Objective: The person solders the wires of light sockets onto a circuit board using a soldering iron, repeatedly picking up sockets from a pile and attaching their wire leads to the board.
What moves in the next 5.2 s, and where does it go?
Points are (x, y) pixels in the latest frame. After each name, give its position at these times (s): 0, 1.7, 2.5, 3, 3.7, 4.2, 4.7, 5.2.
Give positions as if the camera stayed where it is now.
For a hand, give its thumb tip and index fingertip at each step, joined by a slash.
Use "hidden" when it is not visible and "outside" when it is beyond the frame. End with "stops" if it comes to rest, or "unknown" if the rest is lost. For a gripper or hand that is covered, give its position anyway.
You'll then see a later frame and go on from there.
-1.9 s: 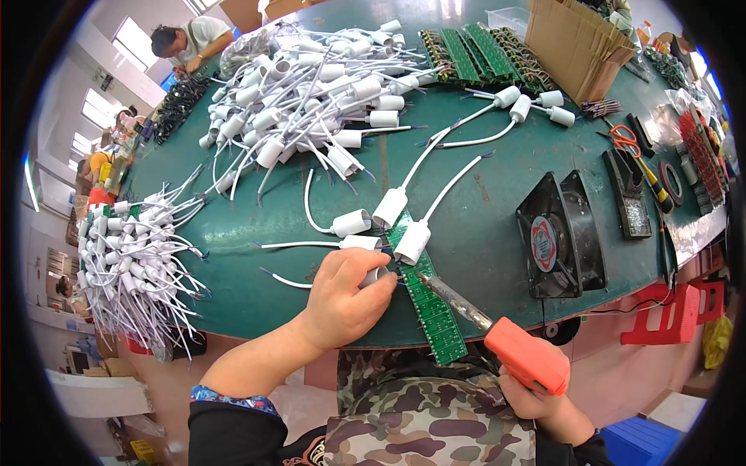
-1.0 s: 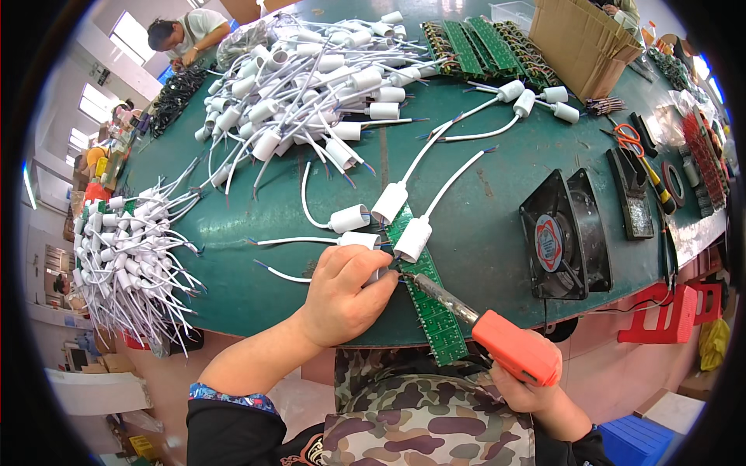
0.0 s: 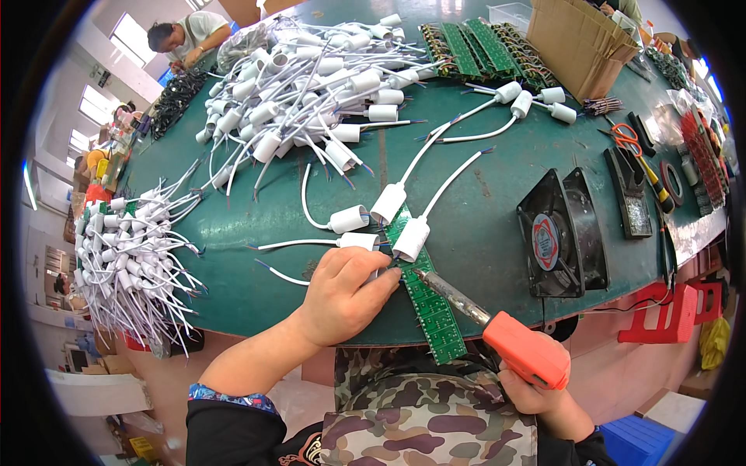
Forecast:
orange soldering gun: (513, 341) (517, 346) (528, 334) (529, 333) (529, 345) (523, 347) (520, 349) (509, 352)
white light socket with wire: hidden hidden hidden (265, 148) (370, 296) (371, 291) (376, 294) hidden
left hand: (382, 285)/(393, 274) (383, 289)/(392, 280) (360, 283)/(377, 267) (266, 159)/(254, 133) (376, 302)/(385, 287) (378, 287)/(383, 283) (385, 289)/(384, 287) (384, 296)/(389, 293)
right hand: (495, 374)/(517, 339) (499, 373)/(513, 345) (520, 366)/(520, 346) (520, 368)/(520, 350) (506, 381)/(514, 360) (500, 382)/(509, 358) (499, 384)/(510, 356) (490, 385)/(513, 349)

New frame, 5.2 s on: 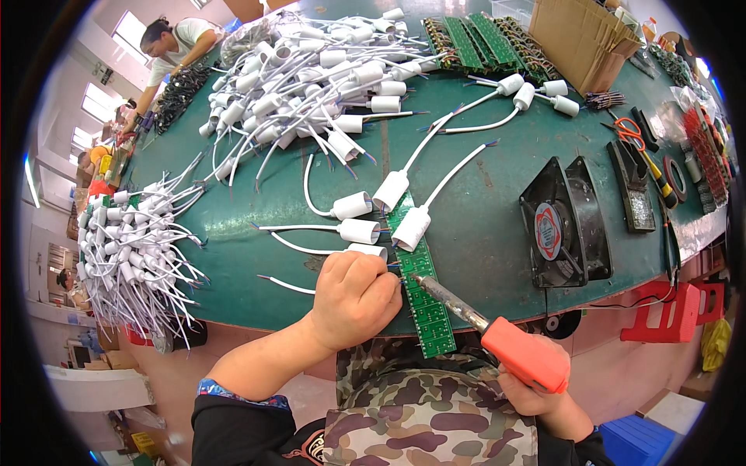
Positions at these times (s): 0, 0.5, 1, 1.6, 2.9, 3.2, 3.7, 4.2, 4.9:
orange soldering gun: (512, 345) (504, 342) (503, 343) (515, 344) (506, 345) (504, 345) (508, 345) (520, 342) (545, 346)
right hand: (492, 378)/(515, 341) (489, 373)/(508, 337) (491, 370)/(510, 336) (499, 374)/(518, 340) (493, 373)/(515, 339) (494, 371)/(513, 337) (496, 371)/(515, 338) (500, 377)/(525, 337) (511, 380)/(519, 360)

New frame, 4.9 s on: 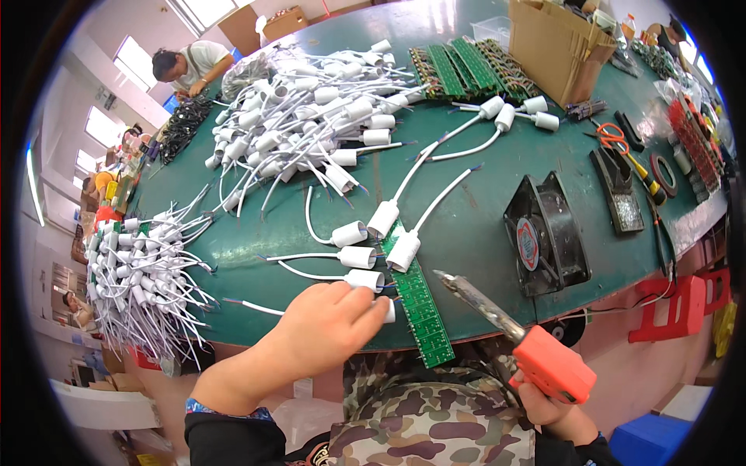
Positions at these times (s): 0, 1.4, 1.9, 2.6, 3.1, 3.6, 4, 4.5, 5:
orange soldering gun: (540, 353) (559, 321) (560, 331) (549, 351) (514, 359) (501, 355) (498, 355) (511, 356) (511, 356)
white light socket with wire: (380, 310) (403, 263) stops
white light socket with wire: hidden (274, 143) (173, 137) (372, 312) (375, 304) stops
left hand: (363, 326)/(381, 304) (275, 151)/(273, 137) (168, 144)/(143, 124) (377, 321)/(388, 305) (387, 311)/(393, 303) stops
right hand: (509, 388)/(515, 368) (531, 364)/(535, 330) (543, 375)/(549, 342) (520, 386)/(522, 379) (500, 387)/(507, 363) (487, 386)/(501, 351) (487, 387)/(501, 351) (495, 389)/(513, 354) (495, 389)/(515, 354)

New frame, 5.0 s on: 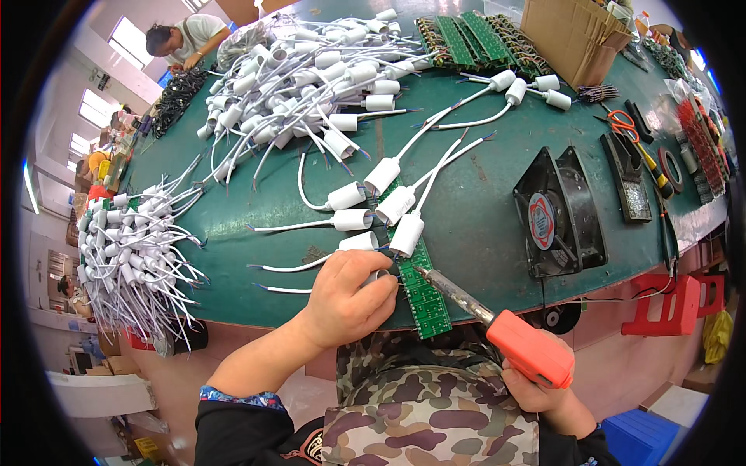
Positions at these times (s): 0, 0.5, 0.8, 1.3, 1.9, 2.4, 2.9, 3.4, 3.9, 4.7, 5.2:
orange soldering gun: (515, 339) (506, 340) (504, 341) (516, 340) (522, 340) (531, 326) (538, 323) (547, 318) (539, 332) (526, 347) (512, 345)
white light socket with wire: (374, 278) (375, 281) (376, 282) (376, 280) (375, 279) (377, 259) (372, 267) stops
white light socket with wire: hidden hidden hidden hidden hidden hidden hidden (369, 70) (340, 251) (376, 282) (382, 285)
right hand: (496, 373)/(520, 337) (491, 372)/(512, 335) (490, 371)/(510, 336) (496, 373)/(515, 335) (503, 376)/(521, 342) (519, 362)/(517, 340) (523, 363)/(526, 336) (523, 358)/(526, 338) (524, 368)/(525, 349) (503, 384)/(510, 362) (494, 377)/(508, 348)

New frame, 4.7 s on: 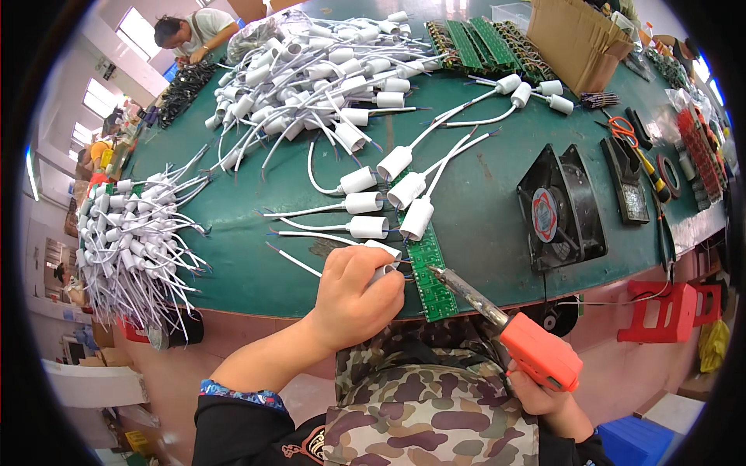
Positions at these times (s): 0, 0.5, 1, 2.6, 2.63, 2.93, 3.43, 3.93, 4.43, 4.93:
orange soldering gun: (527, 341) (514, 339) (512, 340) (510, 345) (511, 344) (533, 347) (542, 343) (566, 328) (572, 325) (573, 322)
white light socket with wire: (380, 275) (387, 277) hidden (389, 280) (389, 279) (389, 280) (387, 280) (398, 243) (404, 257) (404, 257)
white light socket with wire: hidden hidden hidden hidden hidden hidden hidden hidden (419, 61) (425, 35)
right hand: (504, 379)/(511, 356) (496, 371)/(510, 340) (497, 370)/(515, 336) (495, 376)/(517, 338) (495, 377)/(517, 338) (508, 384)/(521, 350) (517, 381)/(526, 354) (541, 368)/(545, 359) (554, 361)/(558, 330) (545, 354)/(554, 321)

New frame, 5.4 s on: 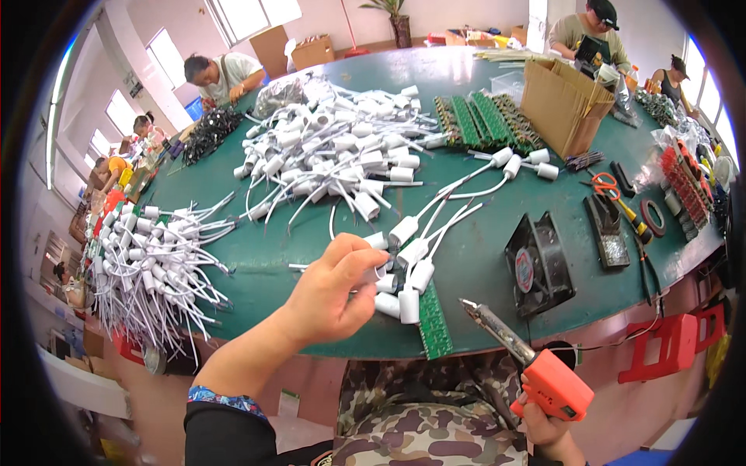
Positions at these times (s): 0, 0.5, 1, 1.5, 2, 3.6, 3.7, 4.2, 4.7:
orange soldering gun: (545, 373) (542, 386) (532, 386) (514, 395) (506, 392) (511, 391) (511, 392) (514, 392) (508, 392)
white light socket with wire: (364, 277) (364, 314) (388, 337) hidden hidden hidden hidden hidden hidden
left hand: (371, 287)/(390, 257) (369, 321)/(383, 315) (398, 336)/(403, 328) (405, 343)/(411, 338) stops
right hand: (529, 405)/(533, 381) (511, 420)/(517, 401) (508, 418)/(512, 407) (498, 422)/(508, 398) (489, 422)/(509, 388) (498, 418)/(512, 397) (495, 423)/(515, 388) stops

